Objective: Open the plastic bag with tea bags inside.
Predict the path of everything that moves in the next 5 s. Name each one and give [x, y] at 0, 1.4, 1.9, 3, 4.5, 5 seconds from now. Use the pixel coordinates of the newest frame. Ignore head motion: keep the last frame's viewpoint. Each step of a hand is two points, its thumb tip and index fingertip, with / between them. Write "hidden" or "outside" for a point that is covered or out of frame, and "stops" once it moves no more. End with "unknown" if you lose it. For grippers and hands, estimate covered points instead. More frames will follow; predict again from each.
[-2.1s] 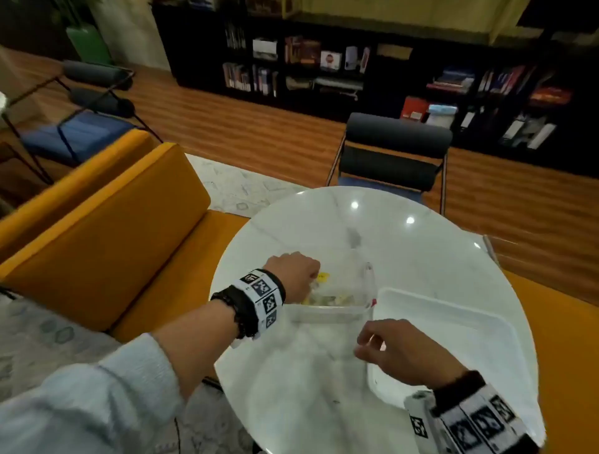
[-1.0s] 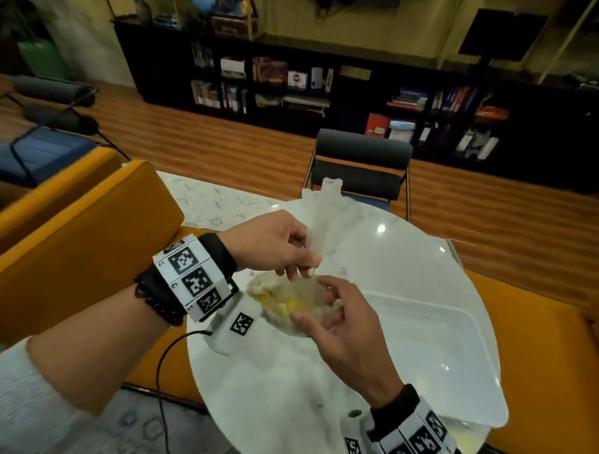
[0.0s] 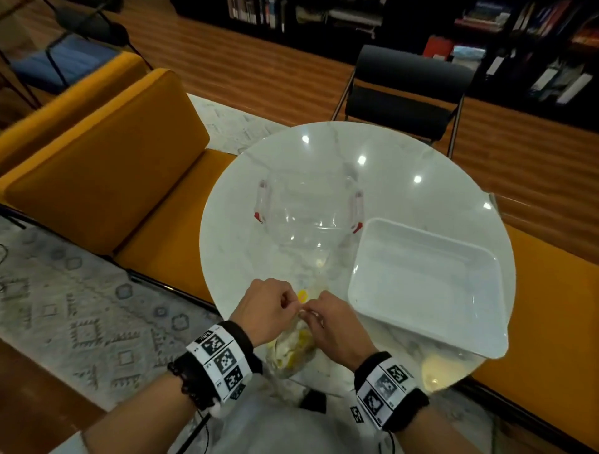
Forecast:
clear plastic bag of tea bags: [292, 346] [296, 328] [301, 327] [298, 331] [306, 330] [304, 330]
left hand: [302, 300]/[297, 306] [290, 299]/[291, 313] [297, 296]/[297, 308] [305, 292]/[300, 303] stops
right hand: [301, 310]/[300, 315] [300, 302]/[300, 297] [302, 308]/[301, 311] [304, 303]/[314, 309] [315, 303]/[314, 302] [318, 307]/[321, 312]

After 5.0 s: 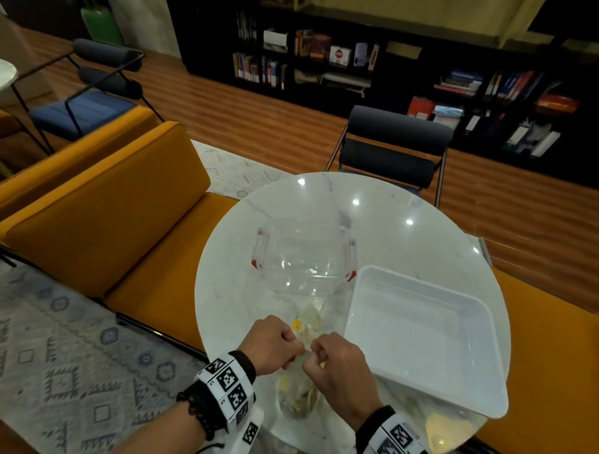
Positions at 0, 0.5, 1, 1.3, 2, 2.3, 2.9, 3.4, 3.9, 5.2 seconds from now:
clear plastic bag of tea bags: [298, 384] [303, 385] [303, 384] [299, 367] [291, 354] [293, 351] [296, 337] [302, 339] [294, 347] [262, 348]
left hand: [299, 343]/[295, 356] [304, 342]/[300, 354] [299, 341]/[298, 353] [291, 315]/[293, 326] [296, 317]/[298, 327] [291, 314]/[293, 324] [286, 314]/[287, 323] [319, 286]/[311, 284] [319, 250]/[314, 251] [279, 236]/[275, 244]
right hand: [312, 359]/[315, 364] [310, 349]/[315, 357] [314, 356]/[311, 350] [317, 343]/[318, 345] [310, 342]/[312, 347] [320, 345]/[324, 345] [296, 349]/[299, 358] [325, 275]/[337, 285] [328, 254]/[338, 259] [267, 328]/[271, 293]

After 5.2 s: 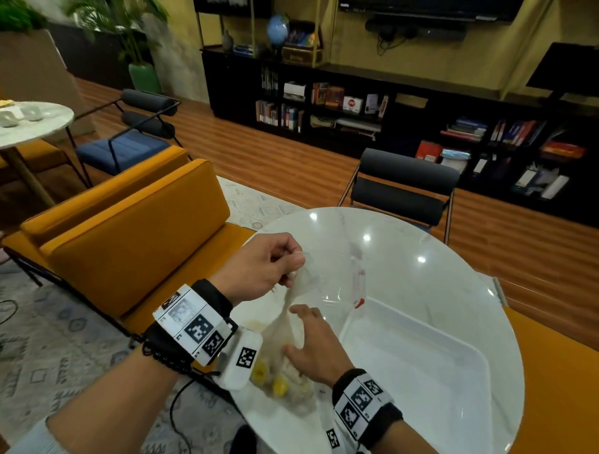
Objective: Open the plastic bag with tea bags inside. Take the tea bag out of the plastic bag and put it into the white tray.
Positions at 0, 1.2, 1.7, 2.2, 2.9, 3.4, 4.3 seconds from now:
clear plastic bag of tea bags: [281, 360] [276, 325] [280, 338] [292, 358] [276, 324] [272, 321] [280, 330]
left hand: [302, 258]/[298, 265] [284, 229]/[285, 239] [298, 247]/[297, 257] [309, 270]/[309, 277] [297, 265]/[295, 275] [291, 287]/[288, 294] [268, 318]/[263, 335]
right hand: [284, 345]/[289, 313] [303, 326]/[307, 303] [266, 353]/[290, 308] [304, 359]/[302, 367] [299, 303]/[298, 310] [305, 283]/[294, 296] [320, 304]/[322, 304]

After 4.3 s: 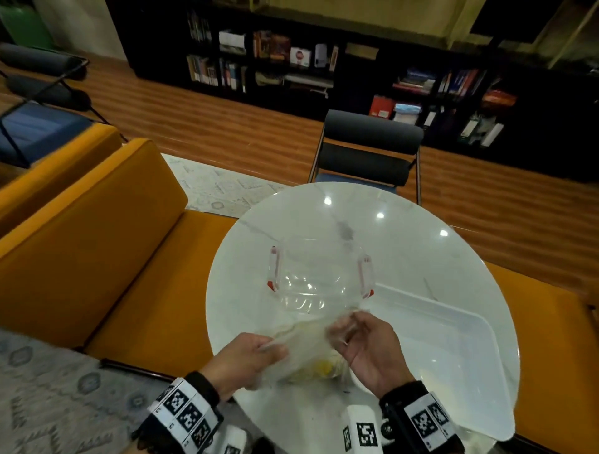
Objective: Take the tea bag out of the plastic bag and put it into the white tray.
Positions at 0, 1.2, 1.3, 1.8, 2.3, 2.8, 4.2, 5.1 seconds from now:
clear plastic bag of tea bags: [307, 354] [291, 339] [285, 341] [290, 334] [291, 340] [296, 349] [296, 354] [294, 360]
left hand: [289, 341]/[286, 362] [249, 326]/[255, 321] [251, 321]/[260, 318] [281, 351]/[276, 308] [275, 361]/[276, 318] [259, 364]/[279, 321] [275, 355]/[278, 337] [270, 317]/[280, 310]
right hand: [346, 316]/[350, 317] [331, 321]/[333, 316] [321, 341]/[313, 339] [308, 351]/[314, 309] [323, 348]/[327, 322] [322, 339]/[316, 323] [289, 353]/[284, 351] [310, 336]/[312, 339]

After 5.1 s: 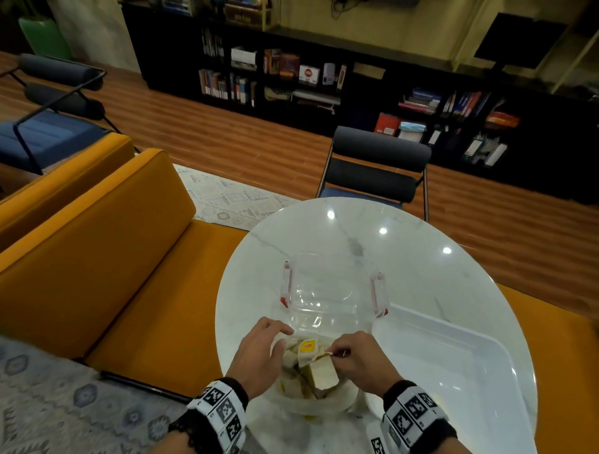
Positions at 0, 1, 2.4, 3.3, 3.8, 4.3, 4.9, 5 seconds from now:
clear plastic bag of tea bags: [311, 382] [321, 372] stops
pale tea bag: [323, 373] [315, 336] [336, 300] [317, 323] [339, 300] [364, 314] [410, 325] [415, 328]
small bunch of tea bags: hidden [315, 365] [309, 342] [308, 354] [310, 357] [337, 325] [379, 337] [385, 340]
left hand: [284, 334]/[293, 328] [317, 314]/[328, 329] [292, 293]/[325, 327] [314, 311]/[330, 319] [337, 328]/[325, 328] [367, 324]/[358, 306] [403, 333]/[405, 336] [411, 335]/[413, 338]
right hand: [324, 356]/[326, 359] [309, 351]/[318, 358] [332, 313]/[323, 307] [316, 319]/[310, 320] [349, 288]/[347, 301] [374, 302]/[369, 316] [414, 330]/[413, 333] [418, 336]/[419, 343]

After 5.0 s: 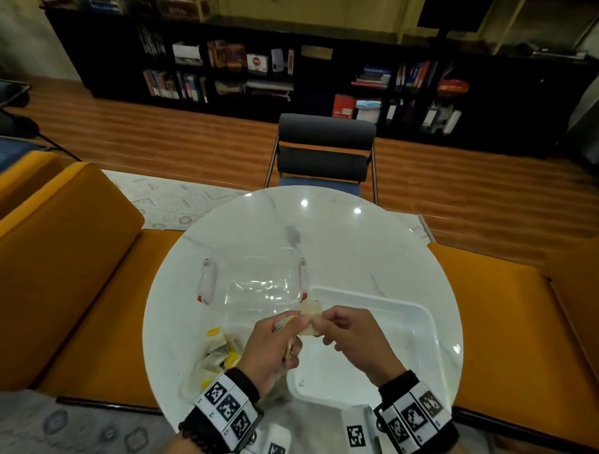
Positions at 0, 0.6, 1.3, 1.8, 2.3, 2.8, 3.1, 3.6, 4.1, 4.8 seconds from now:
pale tea bag: [311, 312] [329, 312] [312, 314] [307, 313] stops
tea bag with yellow tag: hidden hidden [289, 357] [291, 338] [311, 331] [344, 312] [335, 320] [330, 309] [324, 314] [332, 324]
small bunch of tea bags: [285, 329] [304, 383] [280, 375] [281, 363] [294, 364] [298, 343] [298, 334] [298, 320] [292, 323] [285, 355]
left hand: [308, 320]/[314, 321] [318, 387]/[311, 402] [296, 325]/[309, 350] [286, 302]/[316, 326] [308, 317]/[322, 337] [311, 318]/[316, 311] [324, 317]/[319, 324] [328, 316]/[318, 309] [318, 318]/[314, 309] [301, 354]/[303, 350]
right hand: [313, 319]/[314, 326] [333, 315]/[335, 321] [312, 317]/[320, 320] [297, 339]/[308, 337] [317, 326]/[320, 327] [351, 306]/[350, 309] [339, 305]/[342, 308] [335, 303]/[335, 306] [327, 318]/[326, 324] [335, 326]/[338, 329]

